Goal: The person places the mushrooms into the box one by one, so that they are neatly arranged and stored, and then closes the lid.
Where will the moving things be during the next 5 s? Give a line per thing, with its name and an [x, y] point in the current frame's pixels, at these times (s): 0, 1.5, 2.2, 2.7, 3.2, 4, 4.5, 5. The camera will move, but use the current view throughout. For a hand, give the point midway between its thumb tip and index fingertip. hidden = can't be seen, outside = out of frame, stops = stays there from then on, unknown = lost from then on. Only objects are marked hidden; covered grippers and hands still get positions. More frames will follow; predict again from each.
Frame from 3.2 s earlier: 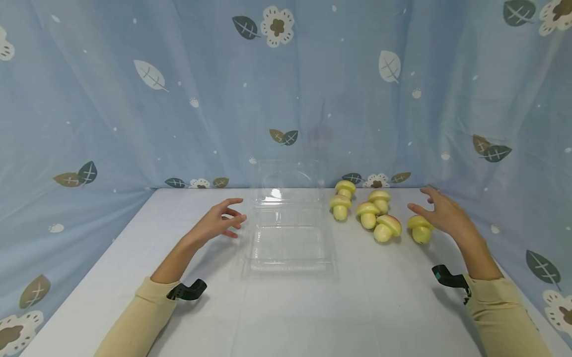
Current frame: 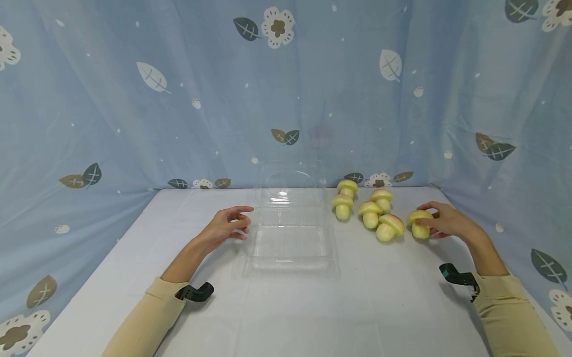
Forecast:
yellow toy mushroom: [420, 224] [402, 203] [373, 193] [354, 195] [337, 197] [319, 202] [314, 205] [304, 206]
right hand: [418, 216] [399, 195] [370, 186] [350, 188] [332, 190] [314, 195] [308, 199] [297, 199]

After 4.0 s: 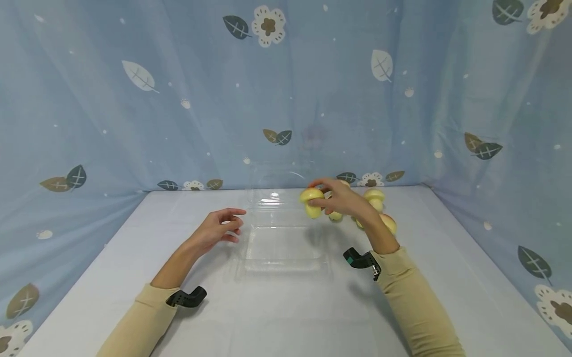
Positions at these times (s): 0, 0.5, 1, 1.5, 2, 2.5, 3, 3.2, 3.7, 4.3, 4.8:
yellow toy mushroom: [312, 202] [306, 206] [296, 207] [278, 209] [266, 213] [261, 217] [258, 223] [257, 225] stops
right hand: [307, 195] [301, 199] [289, 199] [271, 203] [259, 207] [254, 212] [250, 218] [249, 220] [249, 221] [253, 225] [255, 225]

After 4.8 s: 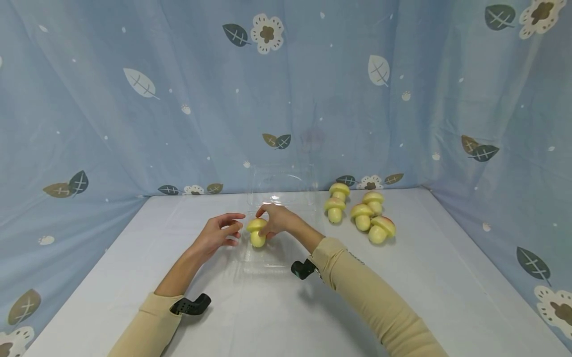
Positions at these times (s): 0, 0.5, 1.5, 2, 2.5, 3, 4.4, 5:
right hand: [255, 228] [257, 226] [288, 207] [318, 206] [350, 203] [369, 206] [384, 220] [387, 219]

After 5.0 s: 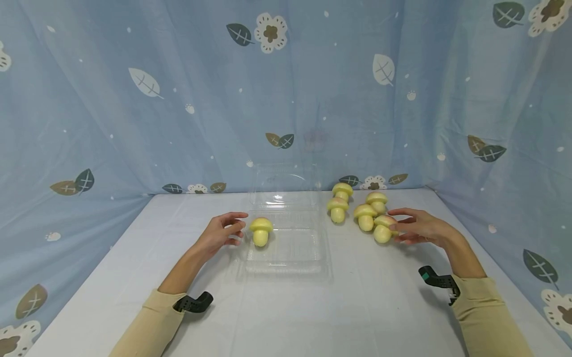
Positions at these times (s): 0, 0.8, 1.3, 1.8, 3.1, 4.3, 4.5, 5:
yellow toy mushroom with pink-tinged cap: [384, 229] [385, 226] [385, 226] [387, 225] [388, 213] [354, 201] [346, 199] [330, 199]
right hand: [391, 220] [385, 217] [385, 218] [387, 218] [389, 205] [350, 194] [344, 193] [327, 192]

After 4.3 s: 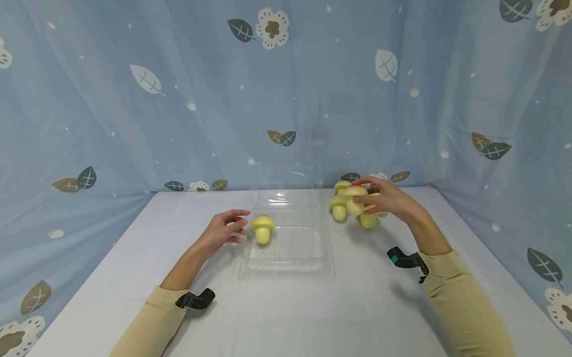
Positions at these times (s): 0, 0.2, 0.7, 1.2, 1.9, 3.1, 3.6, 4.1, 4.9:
yellow toy mushroom with pink-tinged cap: [356, 199] [348, 197] [332, 197] [318, 202] [298, 209] [287, 227] stops
right hand: [352, 192] [346, 191] [329, 190] [313, 195] [294, 202] [280, 222] stops

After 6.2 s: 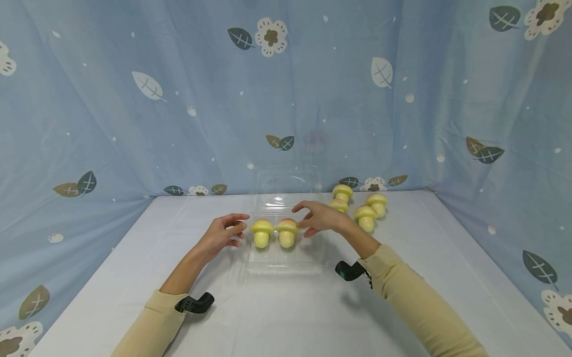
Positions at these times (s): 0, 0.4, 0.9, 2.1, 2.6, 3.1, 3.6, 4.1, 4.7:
right hand: [293, 220] [301, 214] [310, 214] [341, 208] [353, 201] [365, 198] [370, 202] [368, 208] [365, 211]

